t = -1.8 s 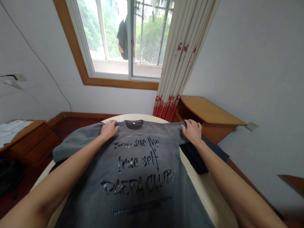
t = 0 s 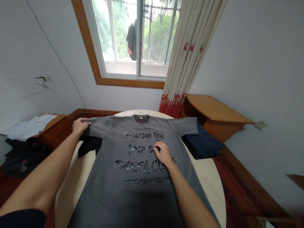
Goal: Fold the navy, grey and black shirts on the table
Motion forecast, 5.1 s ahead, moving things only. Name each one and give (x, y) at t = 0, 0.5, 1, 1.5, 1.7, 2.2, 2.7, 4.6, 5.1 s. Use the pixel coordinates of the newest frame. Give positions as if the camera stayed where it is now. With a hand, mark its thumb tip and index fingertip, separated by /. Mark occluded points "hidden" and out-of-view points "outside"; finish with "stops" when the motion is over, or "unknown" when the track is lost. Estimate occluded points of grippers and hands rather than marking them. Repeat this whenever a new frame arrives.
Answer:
left hand: (92, 118)/(89, 118) (118, 125)/(117, 125) (124, 141)/(121, 138) (124, 124)/(122, 127) (122, 123)/(121, 124) (117, 116)/(116, 113) (122, 121)/(119, 117) (135, 137)/(136, 136) (135, 137)/(136, 136)
right hand: (154, 147)/(153, 147) (154, 147)/(152, 147) (154, 147)/(152, 147) (154, 147)/(152, 147) (154, 147)/(152, 147) (154, 147)/(153, 147) (154, 148)/(153, 147) (191, 115)/(189, 117) (163, 134)/(163, 131)

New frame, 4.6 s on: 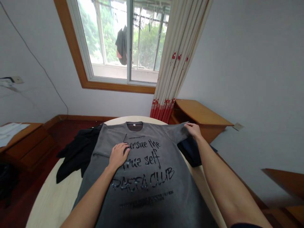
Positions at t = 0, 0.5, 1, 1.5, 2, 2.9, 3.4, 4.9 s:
grey printed T-shirt: (142, 175) (141, 175) (140, 176) (139, 176) (139, 176) (140, 175) (140, 175) (148, 219)
right hand: (185, 122)/(183, 124) (158, 142)/(158, 140) (152, 143)/(153, 142) (150, 138)/(151, 139) (153, 132)/(155, 130) (148, 136)/(151, 132) (149, 138)/(152, 133) (154, 195)/(152, 191)

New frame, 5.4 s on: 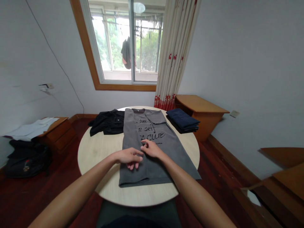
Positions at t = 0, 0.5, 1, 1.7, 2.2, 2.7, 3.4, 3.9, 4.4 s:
left hand: (142, 159)/(144, 155) (124, 151)/(122, 143) (133, 128)/(133, 126) (135, 114)/(132, 112) (135, 112)/(132, 109) (137, 145)/(137, 137) (156, 148)/(158, 150) (155, 159)/(162, 151) (158, 163)/(162, 161)
right hand: (142, 148)/(140, 142) (143, 155)/(140, 155) (131, 152)/(130, 147) (128, 160)/(123, 151) (127, 160)/(123, 149) (144, 132)/(143, 134) (181, 152)/(186, 154) (163, 130)/(165, 133) (160, 114)/(159, 117)

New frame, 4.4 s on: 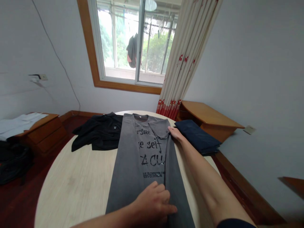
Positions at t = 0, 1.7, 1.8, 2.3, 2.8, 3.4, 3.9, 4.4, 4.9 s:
grey printed T-shirt: (147, 165) hidden (144, 163) (144, 163) (143, 166) (147, 181) (142, 145) (151, 152) (154, 175)
left hand: (168, 216)/(173, 212) (165, 209)/(170, 201) (166, 212)/(172, 201) (135, 190)/(140, 174) (112, 199)/(124, 191) (111, 195)/(122, 196) (121, 148)/(118, 143) (132, 173)/(128, 164) (139, 151)/(131, 154)

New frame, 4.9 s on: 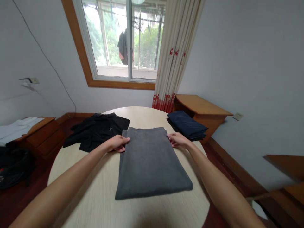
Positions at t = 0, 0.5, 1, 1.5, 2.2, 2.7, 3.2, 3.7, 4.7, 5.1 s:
grey printed T-shirt: (150, 161) (150, 162) (149, 162) (148, 160) (150, 161) (150, 161) (150, 161) (149, 157) (147, 146) (147, 149)
left hand: (133, 140)/(127, 144) (130, 134)/(129, 135) (131, 134)/(129, 133) unknown
right hand: (165, 135)/(168, 139) (163, 132)/(163, 130) (165, 135)/(162, 129) (165, 133)/(162, 126) (157, 136)/(156, 128) (156, 137)/(157, 130) (179, 165)/(171, 155) (186, 165)/(178, 163) (170, 143)/(171, 136) (147, 142)/(145, 135)

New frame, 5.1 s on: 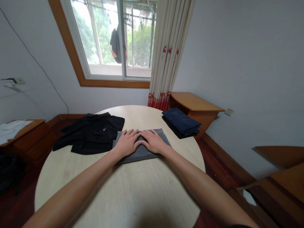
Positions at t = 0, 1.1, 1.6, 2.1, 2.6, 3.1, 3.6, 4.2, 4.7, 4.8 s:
grey printed T-shirt: (142, 148) (153, 176) (156, 171) (176, 143) (179, 119) stops
black collared shirt: (92, 133) (92, 133) (92, 133) (92, 133) (92, 133) (90, 133) (105, 138) (130, 154) (126, 174) (125, 183)
left hand: (139, 142)/(139, 136) (133, 149)/(127, 154) (141, 140)/(139, 137) (164, 158)/(164, 145) (185, 124)/(178, 124) (116, 138)/(111, 128) (127, 152)/(123, 144) (123, 150)/(121, 136) (97, 178)/(104, 177) (88, 178)/(100, 178)
right hand: (142, 141)/(140, 134) (158, 164)/(171, 167) (155, 139)/(153, 138) (181, 116)/(185, 110) (177, 103)/(182, 102) (146, 138)/(147, 133) (141, 143)/(140, 136) (138, 152)/(136, 139) (157, 142)/(150, 138) (162, 137)/(156, 134)

